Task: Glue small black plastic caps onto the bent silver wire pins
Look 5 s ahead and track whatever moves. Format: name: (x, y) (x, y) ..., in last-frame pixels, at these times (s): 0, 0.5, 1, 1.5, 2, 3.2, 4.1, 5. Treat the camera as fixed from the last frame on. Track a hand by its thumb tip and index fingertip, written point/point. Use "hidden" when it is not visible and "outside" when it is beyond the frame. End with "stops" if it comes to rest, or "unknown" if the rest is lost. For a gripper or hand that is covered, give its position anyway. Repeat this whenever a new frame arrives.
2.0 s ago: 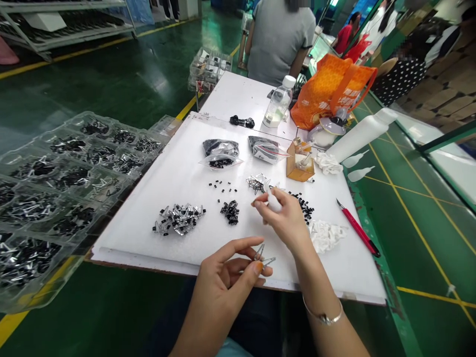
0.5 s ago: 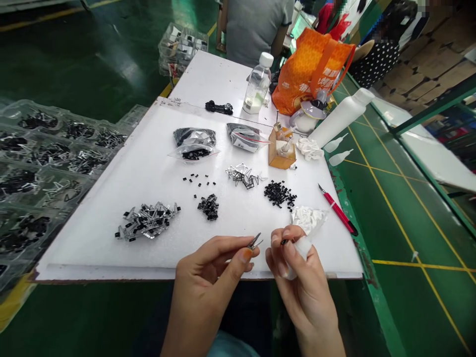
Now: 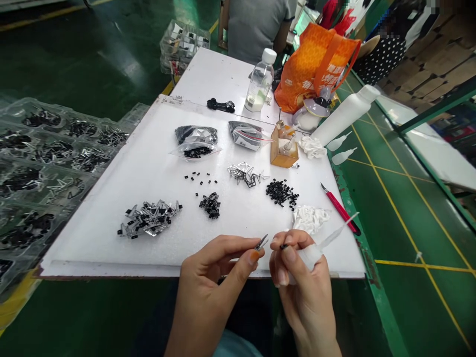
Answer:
small white glue bottle with long nozzle: (307, 258) (293, 258) (295, 258) (298, 257) (297, 256) (310, 144) (336, 226) (304, 214)
bent silver wire pins: (262, 243) (267, 247) (268, 248) (270, 247) (269, 248) (251, 256) (246, 246) (253, 257)
small black plastic cap: (283, 246) (265, 255) (268, 254) (268, 253) (268, 253) (244, 246) (241, 241) (252, 260)
thin metal applicator needle: hidden hidden hidden hidden hidden (292, 138) (312, 213) (288, 197)
left hand: (259, 249)/(263, 246) (264, 254)/(268, 240) (264, 257)/(274, 248) (266, 258)/(274, 246) (261, 260)/(272, 248) (248, 243)/(245, 247) (241, 243)/(242, 247) (240, 259)/(255, 260)
right hand: (285, 244)/(288, 246) (263, 254)/(267, 255) (264, 253)/(270, 255) (265, 253)/(272, 252) (265, 252)/(274, 251) (290, 134)/(288, 142) (359, 190)/(337, 199) (283, 207)/(286, 212)

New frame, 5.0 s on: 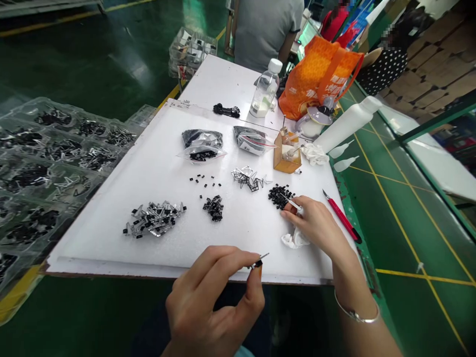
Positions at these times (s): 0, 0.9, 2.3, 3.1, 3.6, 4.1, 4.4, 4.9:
small white glue bottle with long nozzle: (306, 220) (333, 233) (305, 268) (296, 279) (297, 275) (298, 273) (297, 275) (335, 179)
bent silver wire pins: (258, 261) (252, 243) (246, 241) (258, 256) (260, 255) (262, 257) (261, 255) (242, 237)
small black plastic cap: (257, 264) (245, 235) (236, 242) (250, 260) (252, 260) (256, 261) (255, 259) (232, 238)
small black plastic cap: hidden hidden (286, 246) (267, 259) (269, 255) (269, 252) (269, 252) (249, 241)
thin metal applicator needle: (291, 202) (303, 212) hidden (273, 249) (276, 247) hidden hidden hidden
left hand: (245, 262)/(260, 263) (253, 238)/(245, 239) (250, 241)/(244, 246) (254, 258)/(258, 261) (253, 262)/(261, 262) (257, 262)/(267, 258) (256, 262)/(264, 256) (244, 236)/(240, 242)
right hand: (286, 212)/(289, 217) (309, 212)/(307, 208) (286, 247)/(284, 244) (264, 262)/(268, 261) (266, 257)/(273, 256) (270, 253)/(276, 241) (267, 253)/(276, 238) (315, 158)/(314, 150)

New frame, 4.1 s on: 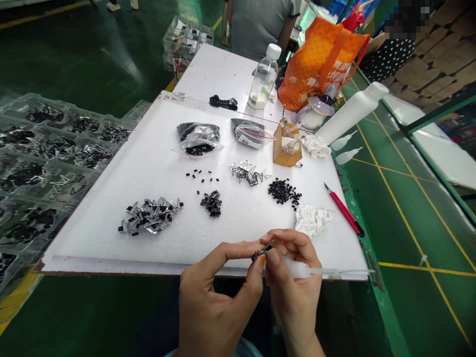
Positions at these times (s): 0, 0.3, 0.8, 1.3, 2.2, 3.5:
small white glue bottle with long nozzle: (297, 269) (296, 272) (337, 171) (317, 144) (353, 247) (295, 251)
bent silver wire pins: (260, 253) (258, 251) (239, 233) (228, 234) (247, 239) (259, 255)
small black plastic cap: (254, 258) (253, 256) (228, 234) (219, 235) (237, 242) (249, 262)
small black plastic cap: (268, 248) (267, 248) (247, 237) (236, 239) (254, 243) (266, 252)
thin metal applicator needle: hidden hidden hidden (292, 130) (296, 230) hidden
left hand: (254, 259)/(265, 254) (254, 258)/(261, 253) (240, 232)/(237, 238) (228, 233)/(225, 234) (241, 243)/(243, 241) (240, 257)/(256, 256)
right hand: (268, 249)/(275, 236) (265, 249)/(275, 234) (316, 148)/(315, 140) (297, 128)/(294, 140) (385, 216)/(350, 228) (259, 260)/(260, 250)

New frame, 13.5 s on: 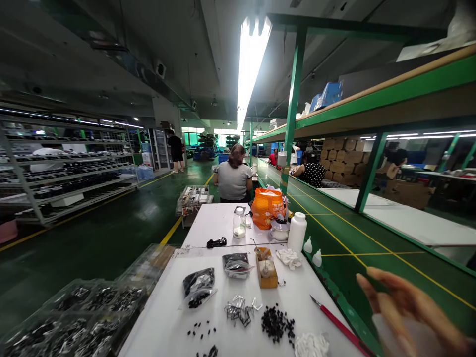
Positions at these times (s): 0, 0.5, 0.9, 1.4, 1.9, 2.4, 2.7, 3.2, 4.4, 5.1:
crumpled white tissue: (311, 346) (311, 346) (311, 346) (322, 352) (334, 343) (323, 334) outside (324, 356) (318, 356) (301, 336)

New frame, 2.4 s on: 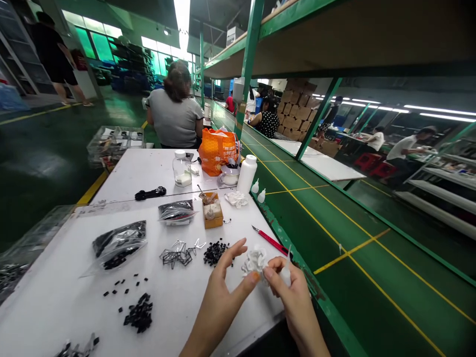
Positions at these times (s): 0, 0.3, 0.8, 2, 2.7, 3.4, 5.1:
small white glue bottle with long nozzle: (286, 277) (285, 274) (275, 299) (276, 328) (283, 339) (278, 336) hidden
crumpled white tissue: (254, 262) (252, 281) (253, 280) (247, 288) (232, 276) (250, 296) (239, 305)
left hand: (253, 266)/(245, 245) (253, 259)/(249, 266) (243, 257)/(248, 266) (250, 277)/(243, 277) (229, 264)/(227, 263) (253, 279)/(252, 281) (239, 279)/(240, 280)
right hand: (265, 266)/(267, 278) (267, 268)/(270, 266) (265, 290)/(264, 291) (265, 297)/(256, 308) (270, 299)/(261, 320) (269, 297)/(258, 319) unknown

